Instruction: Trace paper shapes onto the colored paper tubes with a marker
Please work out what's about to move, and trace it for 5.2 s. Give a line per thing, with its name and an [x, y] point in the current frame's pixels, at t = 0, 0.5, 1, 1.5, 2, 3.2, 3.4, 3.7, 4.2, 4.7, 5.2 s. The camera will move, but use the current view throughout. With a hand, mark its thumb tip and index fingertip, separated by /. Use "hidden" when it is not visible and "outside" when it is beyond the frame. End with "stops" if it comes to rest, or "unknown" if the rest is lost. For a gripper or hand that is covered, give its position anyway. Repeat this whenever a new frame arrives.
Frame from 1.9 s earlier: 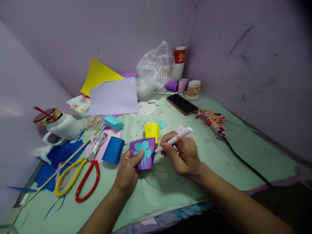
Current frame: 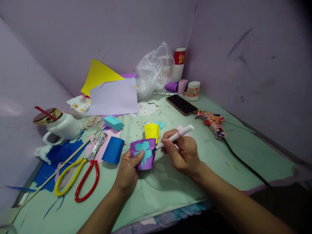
white marker: [174, 137] [173, 145] [170, 147] [168, 149] [167, 152] [166, 154] [166, 154] [166, 155] [165, 155] [169, 154] [167, 155]
right hand: [164, 142]/[162, 144] [162, 150]/[160, 152] [159, 153]/[156, 154] [158, 154]/[156, 156] [157, 157]/[154, 160] [155, 157]/[151, 159] [155, 158]/[152, 160] [155, 159]/[152, 162] [155, 161]/[154, 165] [157, 158]/[154, 159] [155, 159]/[151, 161]

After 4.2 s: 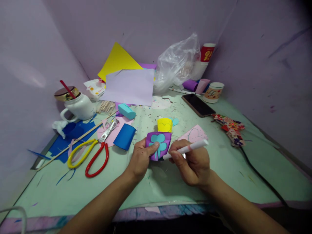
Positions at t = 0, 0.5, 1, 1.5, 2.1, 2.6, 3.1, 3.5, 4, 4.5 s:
white marker: [185, 150] [188, 149] [186, 150] [184, 152] [190, 150] [186, 151] [188, 157] [185, 159] [186, 157] [185, 161]
right hand: [173, 153]/[170, 157] [174, 150]/[171, 151] [172, 151]/[168, 153] [171, 155]/[168, 157] [174, 152]/[172, 154] [172, 154]/[169, 155] [172, 156]/[168, 158] [169, 156]/[165, 161] [170, 158]/[167, 161] [170, 159]/[167, 164]

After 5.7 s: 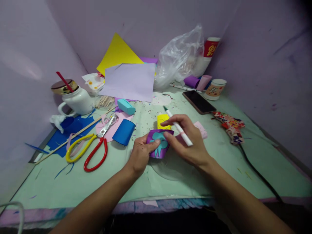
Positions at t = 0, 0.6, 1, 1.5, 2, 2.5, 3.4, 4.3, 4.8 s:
white marker: [178, 127] [171, 127] [171, 128] [200, 120] [187, 138] [185, 140] [188, 136] [187, 137] [184, 139]
left hand: [163, 140]/[164, 138] [167, 146]/[162, 139] [164, 144]/[160, 144] [165, 143]/[162, 143] [166, 143]/[162, 144] [166, 142]/[162, 144] [166, 142]/[163, 142] [165, 142]/[162, 144] [165, 142]/[161, 145]
right hand: [167, 133]/[168, 124] [165, 135]/[164, 129] [164, 135]/[163, 129] [188, 120]/[180, 118] [173, 140]/[168, 140] [171, 142]/[165, 141] [174, 137]/[167, 134] [173, 139]/[168, 139] [171, 141]/[166, 141]

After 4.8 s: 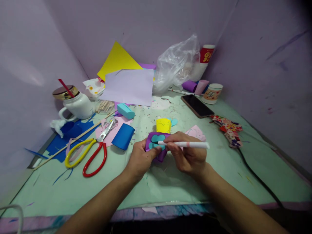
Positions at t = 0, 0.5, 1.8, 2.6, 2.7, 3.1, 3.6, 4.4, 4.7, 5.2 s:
white marker: [182, 144] [181, 145] [191, 141] [165, 136] [165, 136] [164, 135] [185, 155] [179, 157] [179, 156] [182, 154]
left hand: [164, 146]/[160, 150] [163, 148]/[161, 151] [165, 147]/[162, 148] [159, 143]/[161, 145] [156, 142]/[156, 148] [152, 140]/[151, 148] [151, 139]/[149, 148] [151, 139]/[146, 150] stops
right hand: [169, 146]/[164, 145] [167, 146]/[162, 146] [177, 139]/[170, 136] [159, 141]/[159, 136] [159, 141]/[158, 136] [157, 141]/[157, 135] [171, 152]/[164, 152] [163, 154]/[160, 158] [164, 153]/[161, 158] [167, 151]/[163, 157]

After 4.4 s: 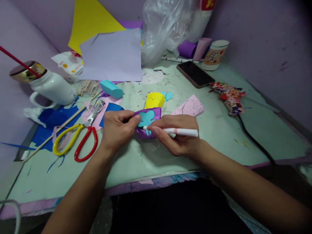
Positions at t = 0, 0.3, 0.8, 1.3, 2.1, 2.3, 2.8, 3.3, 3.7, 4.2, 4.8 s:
purple paper tube: [148, 123] [148, 123] [147, 124] [147, 125] [149, 113] [151, 115] [141, 113] [147, 113] [150, 114] [150, 116] [144, 113]
white marker: [171, 131] [170, 130] [174, 127] [176, 125] [176, 98] [180, 97] [192, 65] [174, 89] [171, 94] [176, 92] [195, 120]
turquoise paper flower cutout: [146, 120] [147, 121] [146, 122] [146, 121] [153, 107] [156, 103] [168, 82] stops
left hand: [140, 116]/[135, 129] [140, 117]/[135, 129] [141, 117]/[135, 130] [140, 117]/[136, 129] [138, 110]/[146, 107] [145, 115]/[151, 110] [130, 114]/[138, 109] [137, 114]/[142, 109] [141, 115]/[144, 111] [142, 115]/[146, 107] [145, 114]/[143, 108]
right hand: [152, 130]/[149, 134] [153, 129]/[150, 135] [156, 126]/[153, 134] [161, 122]/[156, 130] [158, 107]/[163, 90] [164, 100]/[169, 88] [177, 69]/[180, 61] [154, 90]/[153, 88] [153, 99]/[153, 96] [158, 86]/[158, 90] [163, 115]/[159, 120]

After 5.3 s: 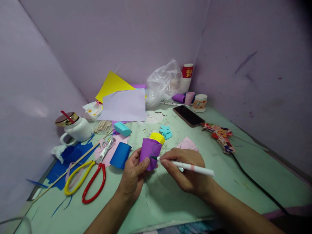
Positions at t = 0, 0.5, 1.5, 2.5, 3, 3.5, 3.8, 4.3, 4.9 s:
purple paper tube: [150, 154] [150, 154] [144, 153] [146, 149] [148, 151] [150, 153] [150, 151] [143, 150] [145, 150]
white marker: [184, 165] [185, 165] [184, 144] [180, 143] [173, 145] [170, 147] [170, 148] [171, 147] [198, 152]
left hand: [152, 157]/[148, 147] [153, 157]/[149, 147] [135, 150]/[150, 150] [142, 153]/[148, 146] [143, 153]/[150, 146] [147, 155]/[146, 147] [158, 167]/[147, 147] [152, 163]/[137, 148] [153, 161]/[140, 149]
right hand: [163, 161]/[160, 165] [163, 160]/[160, 163] [171, 141]/[168, 130] [166, 144]/[166, 131] [160, 152]/[160, 134] [156, 158]/[158, 135] [155, 157]/[157, 136] [158, 152]/[159, 134] [179, 150]/[171, 147]

